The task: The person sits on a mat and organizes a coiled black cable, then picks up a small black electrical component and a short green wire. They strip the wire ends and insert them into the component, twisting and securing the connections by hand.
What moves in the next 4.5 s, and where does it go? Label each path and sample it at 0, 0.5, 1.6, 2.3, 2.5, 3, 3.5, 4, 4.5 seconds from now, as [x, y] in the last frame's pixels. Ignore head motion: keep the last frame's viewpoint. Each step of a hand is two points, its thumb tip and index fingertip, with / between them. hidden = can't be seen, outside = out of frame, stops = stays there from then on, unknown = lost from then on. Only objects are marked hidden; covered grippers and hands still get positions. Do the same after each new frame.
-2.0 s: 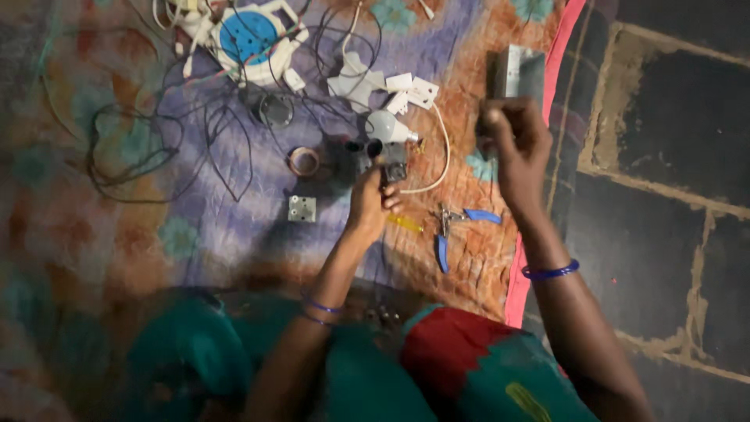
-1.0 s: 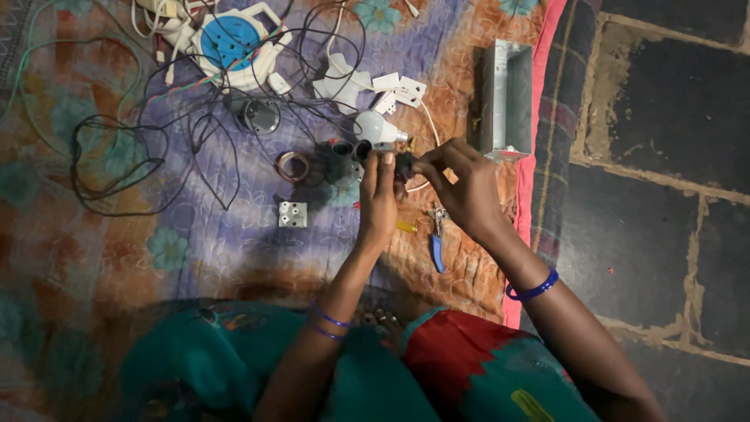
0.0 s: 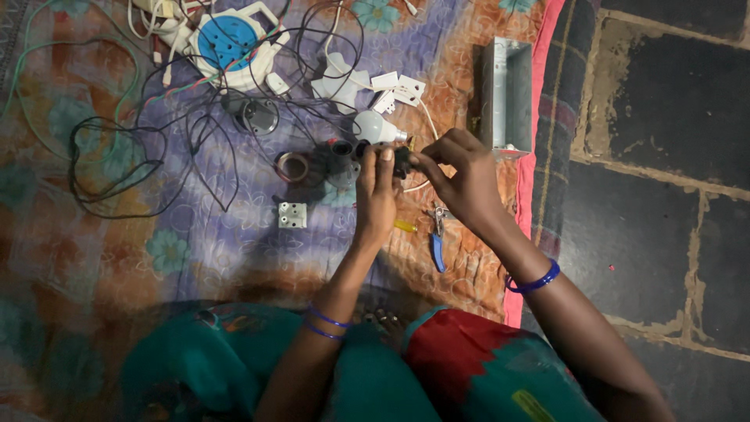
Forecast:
small black electrical component: [401, 162] [399, 159] [388, 154] [387, 154] [389, 154] [388, 156] [347, 173] [351, 162] [359, 169]
left hand: [384, 152]/[398, 154] [381, 149]/[396, 153] [372, 147]/[385, 148] [369, 146]/[383, 147] [371, 147]/[385, 147] [371, 148]/[384, 150] [338, 155]/[350, 166] [352, 172]/[352, 153] [361, 178]/[357, 156]
right hand: [413, 160]/[424, 156] [413, 162]/[421, 155] [409, 156]/[411, 157] [406, 160]/[410, 148] [408, 154]/[414, 156] [406, 159]/[409, 154] [415, 158]/[414, 152] [413, 221]/[413, 215] [391, 214]/[388, 197]

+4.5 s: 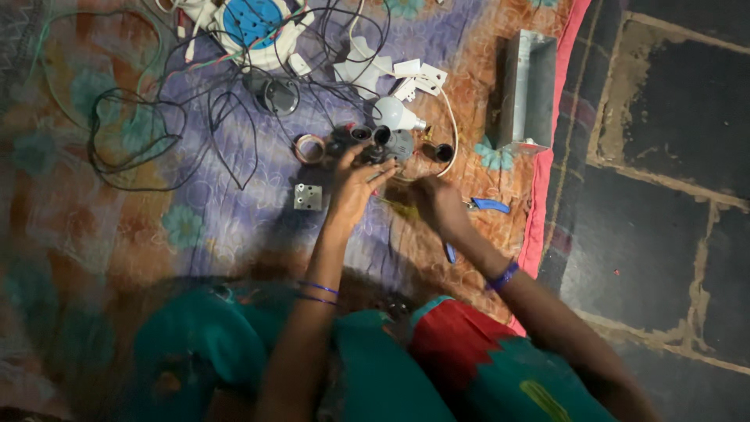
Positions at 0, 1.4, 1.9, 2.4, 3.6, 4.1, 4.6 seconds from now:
small black electrical component: [375, 156] [466, 180] stops
twisted green and red wire: [205, 63] [205, 63] [205, 63] [205, 63] hidden [474, 167] [467, 132]
coiled black cable: [159, 138] [159, 138] [159, 138] [159, 138] [193, 143] [190, 137] [190, 137]
left hand: [376, 166]/[373, 143] [460, 190]/[463, 167] [459, 189]/[462, 155] [251, 88]/[214, 90] outside [386, 203]/[404, 188] [298, 129]/[306, 115]
right hand: [404, 203]/[402, 186] [491, 190]/[493, 183] [467, 183]/[475, 167] [467, 160]/[468, 154] [416, 148]/[410, 151] outside [714, 77]/[676, 73]

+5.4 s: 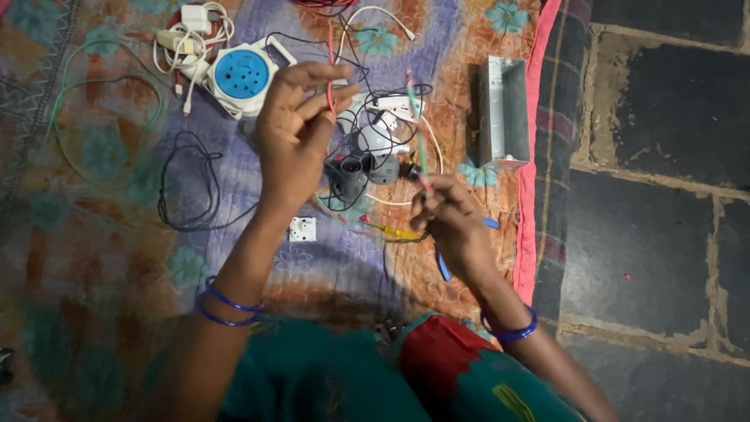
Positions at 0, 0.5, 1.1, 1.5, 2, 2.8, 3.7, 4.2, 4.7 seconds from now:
twisted green and red wire: [369, 225] [358, 245] [348, 236] [359, 239] [360, 233] [368, 238] [367, 222] stops
left hand: [332, 113]/[329, 74] [414, 140]/[428, 137] [459, 181]/[461, 167] [477, 184]/[482, 180] [475, 186]/[484, 199] [466, 177]/[477, 174] [464, 171]/[469, 173] [469, 183]/[474, 182] [468, 179]/[471, 173]
right hand: [434, 203]/[429, 184] [403, 222]/[400, 205] [483, 164]/[487, 149] [510, 160]/[503, 156] [512, 169]/[501, 173] [475, 204]/[473, 194] [476, 195]/[478, 189] [488, 191]/[479, 195] [481, 198]/[482, 200]

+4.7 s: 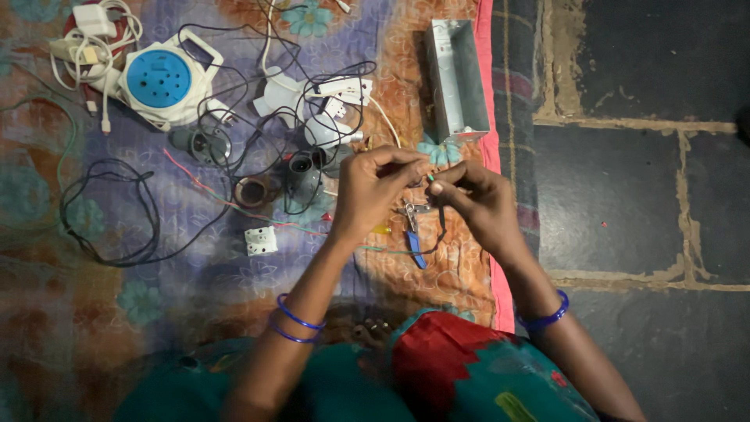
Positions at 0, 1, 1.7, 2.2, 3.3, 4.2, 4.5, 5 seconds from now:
left hand: [420, 166]/[422, 160] [417, 177]/[421, 175] [428, 180]/[435, 174] [414, 170]/[421, 165] [427, 178]/[433, 173] [427, 171]/[438, 166] [417, 152]/[430, 155] [389, 152]/[393, 144]
right hand: [437, 186]/[438, 187] [434, 187]/[436, 180] [448, 189]/[447, 180] [442, 194]/[444, 190] [446, 178]/[436, 189] [444, 177]/[433, 188] [438, 177]/[429, 181] [451, 191]/[439, 188]

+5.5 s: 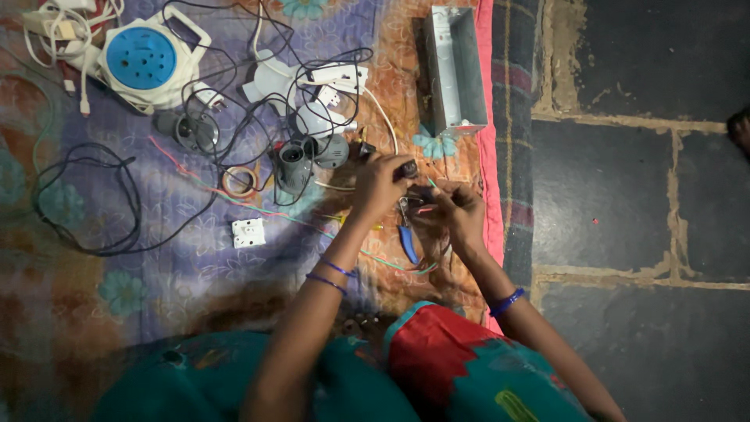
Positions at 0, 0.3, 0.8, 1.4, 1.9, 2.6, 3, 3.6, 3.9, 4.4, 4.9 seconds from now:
left hand: [408, 183]/[409, 158] [401, 181]/[408, 157] [416, 181]/[407, 160] [419, 178]/[407, 164] [419, 180]/[407, 166] [419, 184]/[409, 166] [420, 186]/[412, 165] [420, 185]/[416, 165] [423, 186]/[421, 168] stops

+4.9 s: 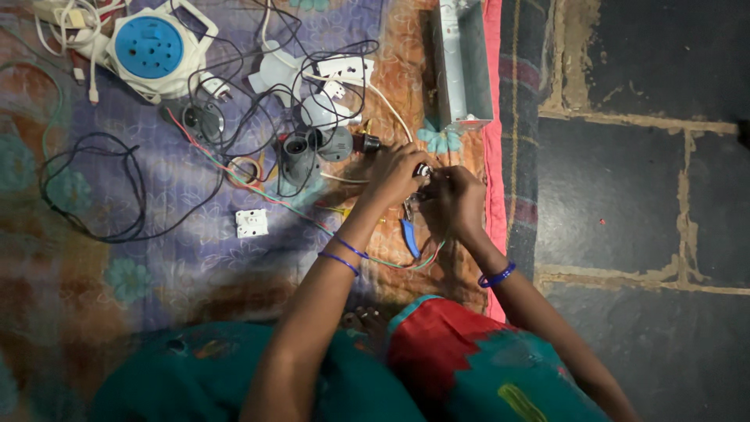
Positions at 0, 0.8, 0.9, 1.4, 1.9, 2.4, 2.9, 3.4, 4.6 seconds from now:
left hand: [427, 182]/[429, 164] [431, 188]/[429, 178] [428, 184]/[426, 174] [419, 174]/[419, 167] [417, 163]/[416, 154] [409, 165]/[413, 176] [417, 175]/[420, 176] [414, 172]/[419, 171] [411, 172]/[412, 171]
right hand: [440, 177]/[441, 174] [442, 172]/[445, 175] [447, 171]/[445, 172] [425, 206]/[432, 180] [434, 188]/[431, 177] [439, 189]/[437, 178] [429, 202]/[431, 182] [432, 185]/[430, 180] [430, 183]/[431, 177]

